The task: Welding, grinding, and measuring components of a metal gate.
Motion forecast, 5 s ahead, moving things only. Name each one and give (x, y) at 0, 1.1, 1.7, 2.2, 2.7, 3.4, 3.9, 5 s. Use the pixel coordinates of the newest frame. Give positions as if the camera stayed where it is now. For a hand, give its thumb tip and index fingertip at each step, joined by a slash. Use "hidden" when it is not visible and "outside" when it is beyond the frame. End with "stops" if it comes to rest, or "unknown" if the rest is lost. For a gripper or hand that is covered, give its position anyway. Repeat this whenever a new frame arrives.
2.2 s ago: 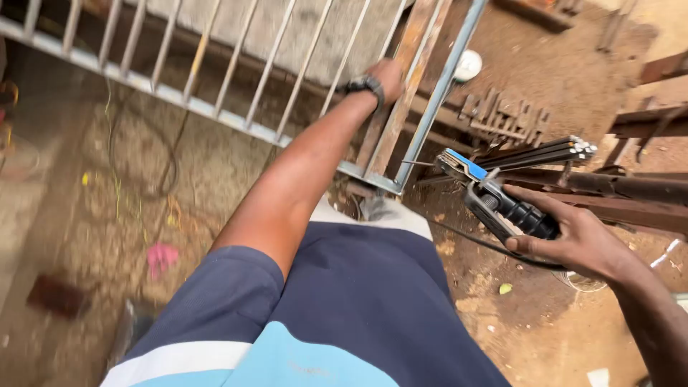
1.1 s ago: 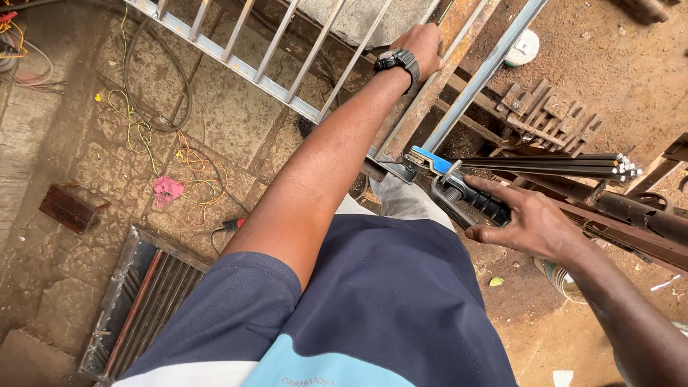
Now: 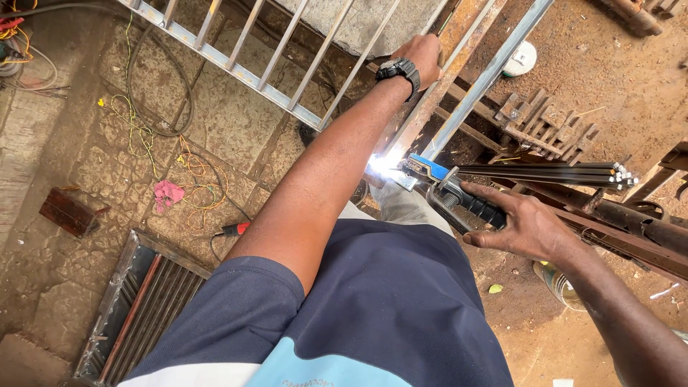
blue and black welding electrode holder: (454, 191) (448, 182) (422, 176) (420, 175) (420, 177) (425, 173) (429, 168) (390, 160)
short welding electrode stub: hidden (384, 151) (363, 152) (361, 153) hidden hidden (366, 140) hidden
left hand: (436, 71)/(434, 68) (433, 71)/(429, 68) (398, 79)/(391, 75) (397, 78)/(390, 73) (399, 80)/(391, 74) (397, 78)/(393, 72) (397, 77)/(390, 71) (361, 76)/(359, 70)
right hand: (463, 247)/(468, 187) (459, 235)/(466, 174) (436, 230)/(440, 169) (437, 229)/(440, 169) (436, 229)/(440, 167) (438, 216)/(442, 163) (440, 212)/(444, 158) (405, 208)/(409, 152)

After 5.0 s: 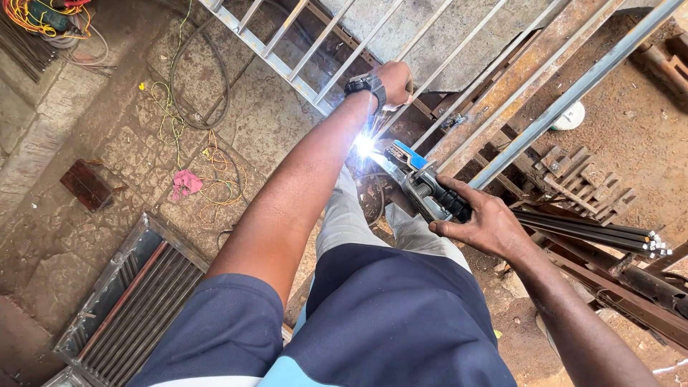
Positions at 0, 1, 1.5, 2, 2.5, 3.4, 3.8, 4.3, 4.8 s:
blue and black welding electrode holder: (426, 184) (427, 183) (416, 171) (393, 162) (394, 162) (399, 163) (422, 173) (392, 168) (379, 156)
short welding electrode stub: hidden hidden (362, 133) (340, 133) hidden hidden (365, 136) (344, 138) (329, 125)
left hand: (409, 100)/(408, 94) (408, 102)/(407, 96) (388, 71)/(384, 66) (370, 85)/(369, 79) (371, 86)/(372, 80) (373, 91)/(372, 86) (376, 93)/(372, 89) (376, 75)/(369, 71) (364, 80)/(362, 76)
right hand: (432, 232)/(444, 180) (441, 223)/(447, 177) (423, 218)/(436, 164) (397, 206)/(408, 153) (399, 206)/(409, 156) (408, 193)/(413, 150) (427, 216)/(437, 165) (397, 211)/(409, 158) (385, 198)/(396, 147)

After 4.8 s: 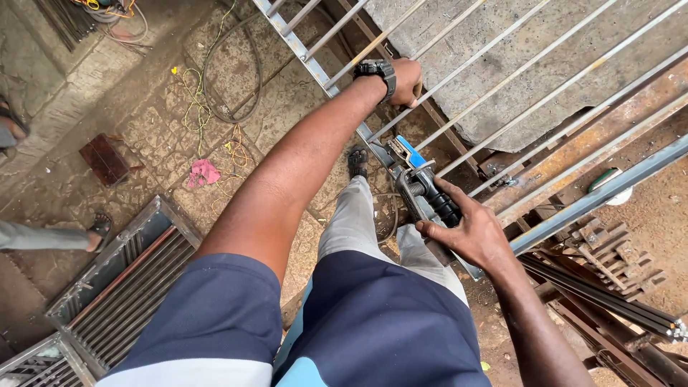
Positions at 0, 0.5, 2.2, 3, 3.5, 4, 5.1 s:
blue and black welding electrode holder: (421, 185) (419, 184) (632, 253) (507, 302) (458, 293) (420, 186) (399, 140)
short welding electrode stub: (378, 145) hidden hidden hidden (465, 209) (377, 122) hidden
left hand: (412, 107)/(410, 102) (411, 106)/(410, 103) outside outside outside (232, 214)/(217, 206) (240, 258)/(224, 244)
right hand: (422, 228)/(439, 179) (420, 227)/(436, 180) (605, 270)/(594, 254) (489, 334)/(539, 313) (417, 365)/(459, 337) (407, 229)/(443, 179) (398, 177)/(416, 131)

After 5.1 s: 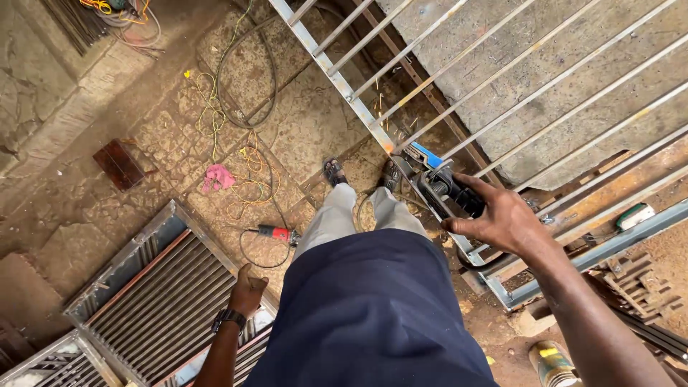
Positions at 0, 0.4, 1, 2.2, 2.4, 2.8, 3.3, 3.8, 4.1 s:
blue and black welding electrode holder: (445, 185) (444, 184) (445, 187) (420, 152) (420, 152) (421, 153) (436, 146) (521, 245) outside
left hand: (267, 279)/(248, 263) (267, 271)/(251, 256) (267, 269)/(253, 255) (268, 274)/(258, 264) (268, 273)/(260, 263) (270, 271)/(260, 262) (269, 272)/(259, 261) (244, 251)/(241, 238) (237, 190)/(230, 183)
right hand: (447, 227)/(460, 173) (441, 235)/(458, 177) (442, 237)/(460, 181) (424, 197)/(435, 144) (422, 196)/(436, 145) (423, 197)/(437, 145) (438, 185)/(448, 134) (501, 282)/(509, 244) outside/(494, 379)

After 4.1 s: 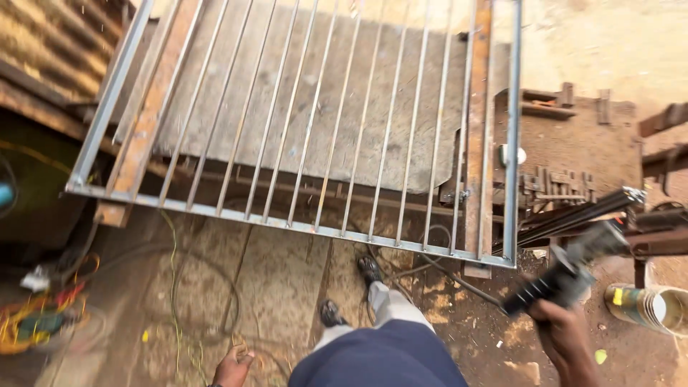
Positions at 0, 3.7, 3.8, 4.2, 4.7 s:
blue and black welding electrode holder: (561, 276) hidden hidden (337, 289) (331, 273)
long welding electrode rod: hidden hidden hidden outside (212, 282)
left hand: (253, 349)/(244, 351) outside outside (66, 309)/(73, 303) (227, 268)/(228, 269)

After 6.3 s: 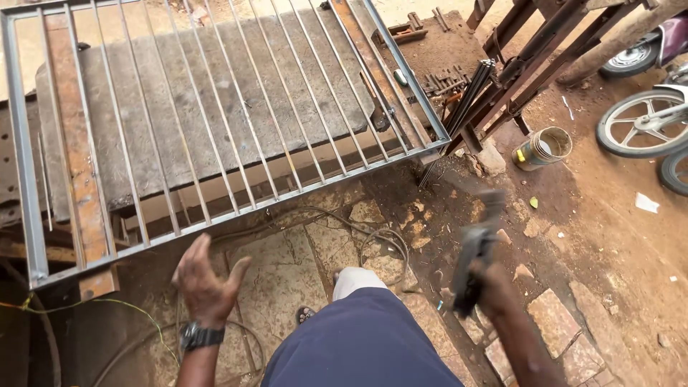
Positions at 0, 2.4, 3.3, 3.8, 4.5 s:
blue and black welding electrode holder: (475, 258) (382, 100) stops
long welding electrode rod: (456, 181) hidden hidden hidden (421, 68)
white and green tape measure: (401, 77) (373, 144) (435, 178) (413, 163) (413, 166)
left hand: (248, 265)/(207, 240) (279, 315)/(271, 317) (223, 301)/(222, 296) (228, 278)/(217, 278) (228, 263)/(226, 274)
right hand: (468, 263)/(465, 249) (376, 153)/(372, 137) (431, 190)/(426, 182) (407, 173)/(408, 165) (406, 176)/(403, 167)

